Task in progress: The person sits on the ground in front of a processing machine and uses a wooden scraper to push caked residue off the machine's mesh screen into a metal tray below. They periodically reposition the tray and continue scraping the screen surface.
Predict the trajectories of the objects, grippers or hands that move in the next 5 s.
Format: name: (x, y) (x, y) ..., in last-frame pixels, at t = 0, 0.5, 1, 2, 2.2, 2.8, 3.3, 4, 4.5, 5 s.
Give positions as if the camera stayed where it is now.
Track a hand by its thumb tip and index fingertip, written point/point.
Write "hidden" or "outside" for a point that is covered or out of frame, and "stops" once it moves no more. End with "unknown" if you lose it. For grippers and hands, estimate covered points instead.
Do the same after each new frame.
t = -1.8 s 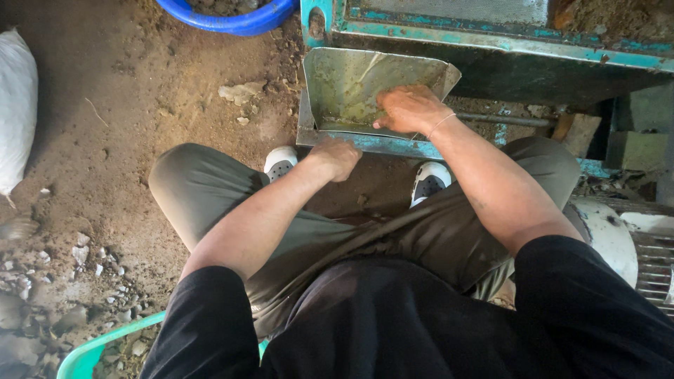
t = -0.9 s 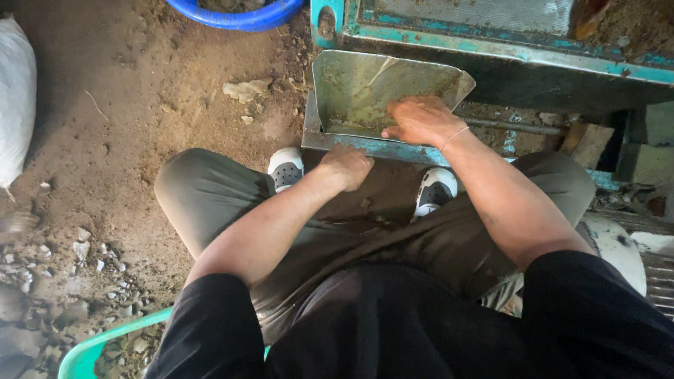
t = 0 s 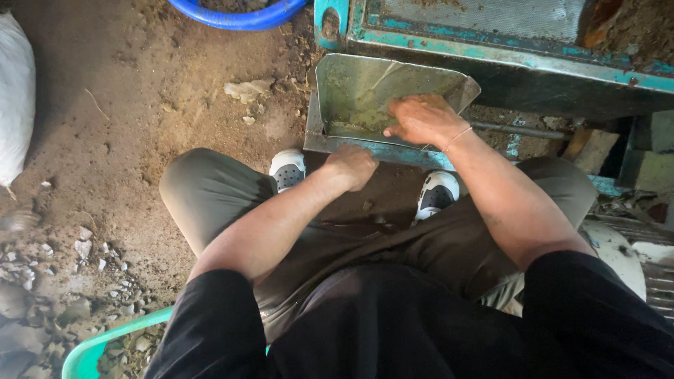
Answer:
right hand: (386, 135)/(400, 114) (389, 132)/(403, 109) (390, 136)/(405, 114) (387, 139)/(383, 101) (387, 142)/(382, 104) (391, 142)/(388, 111) (411, 154)/(411, 120) (419, 165)/(420, 132) (419, 167)/(419, 131) (405, 163)/(402, 125)

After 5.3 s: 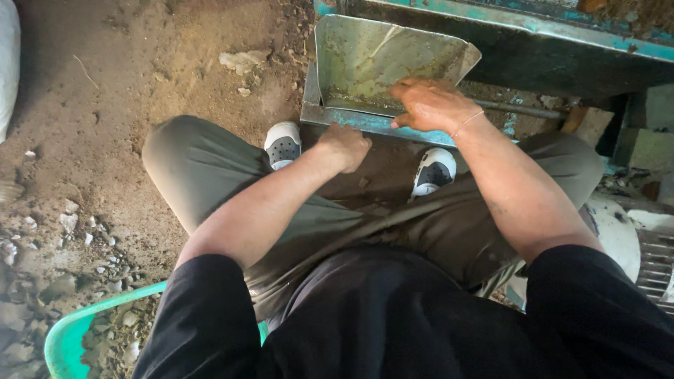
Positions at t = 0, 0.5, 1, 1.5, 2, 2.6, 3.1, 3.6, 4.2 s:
right hand: (394, 129)/(388, 92) (390, 128)/(386, 94) (390, 124)/(385, 91) (391, 122)/(385, 89) (393, 118)/(387, 83) (396, 118)/(390, 80) (394, 121)/(387, 83) (394, 114)/(387, 77) (410, 124)/(409, 88)

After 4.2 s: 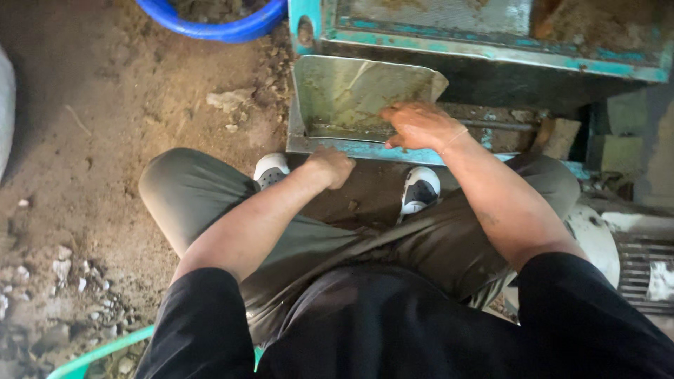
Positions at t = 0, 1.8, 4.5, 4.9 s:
wooden scraper: (546, 18) outside (537, 28) (540, 21)
left hand: (335, 177)/(343, 171) (381, 188)/(382, 185) (369, 198)/(370, 194) (355, 211)/(359, 204)
right hand: (389, 149)/(385, 116) outside (520, 20)/(533, 16) (424, 144)/(410, 98)

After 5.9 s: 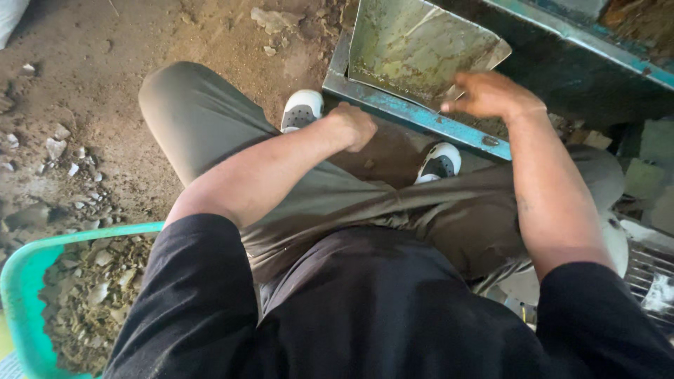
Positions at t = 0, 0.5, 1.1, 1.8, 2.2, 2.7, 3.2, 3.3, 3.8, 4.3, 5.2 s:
left hand: (351, 141)/(359, 139) (404, 149)/(412, 145) (401, 143)/(408, 140) (379, 151)/(386, 148) (379, 151)/(386, 148) (379, 152)/(387, 149) (378, 152)/(387, 149) (378, 153)/(386, 148) (380, 154)/(388, 150) stops
right hand: (441, 110)/(448, 76) (459, 137)/(467, 118) (454, 120)/(463, 97) (428, 98)/(432, 79) stops

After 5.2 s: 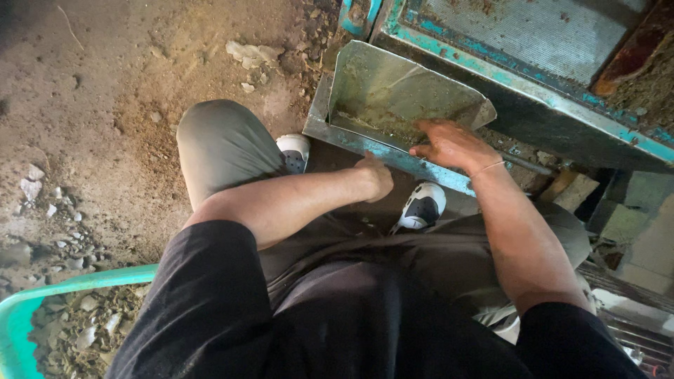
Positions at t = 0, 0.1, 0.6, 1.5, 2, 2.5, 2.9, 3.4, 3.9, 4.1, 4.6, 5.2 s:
metal scoop tray: (403, 99) (403, 99) (404, 99) (405, 98) (406, 101) (393, 101) (394, 101) (403, 115) (416, 123) (413, 123) (404, 107) (399, 102)
left hand: (367, 194)/(375, 189) (367, 194)/(375, 187) (363, 197)/(373, 189) (365, 195)/(372, 189) (358, 197)/(365, 193) (352, 182)/(362, 180) (340, 173)/(352, 162) (333, 166)/(351, 154) (319, 166)/(320, 165) (303, 181)/(310, 166) (335, 204)/(365, 185) (359, 209)/(361, 205)
right hand: (411, 154)/(415, 122) (411, 154)/(415, 123) (410, 154)/(415, 122) (410, 155)/(416, 130) (403, 158)/(412, 137) (407, 166)/(422, 159) (415, 164)/(429, 153) (425, 170)/(440, 157) (420, 180)/(433, 161) (407, 172)/(421, 148) (404, 158)/(416, 138) (374, 151)/(375, 127)

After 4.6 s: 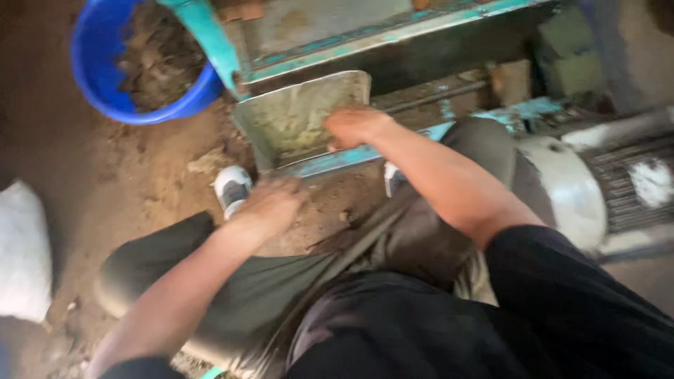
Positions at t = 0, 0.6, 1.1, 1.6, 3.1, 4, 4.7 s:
metal scoop tray: (303, 118) (309, 119) (317, 124) (299, 141) (308, 114) stops
left hand: (295, 218)/(312, 189) (327, 213)/(331, 210) (327, 236)/(327, 230) (312, 240)/(316, 235) (359, 224)/(361, 219) (361, 228)/(364, 219) (355, 233)/(358, 219)
right hand: (333, 151)/(333, 132) (315, 165)/(307, 148) (318, 185)/(311, 167) (309, 184)/(316, 181) (334, 165)/(325, 149) (335, 168)/(324, 149) (337, 169)/(327, 152)

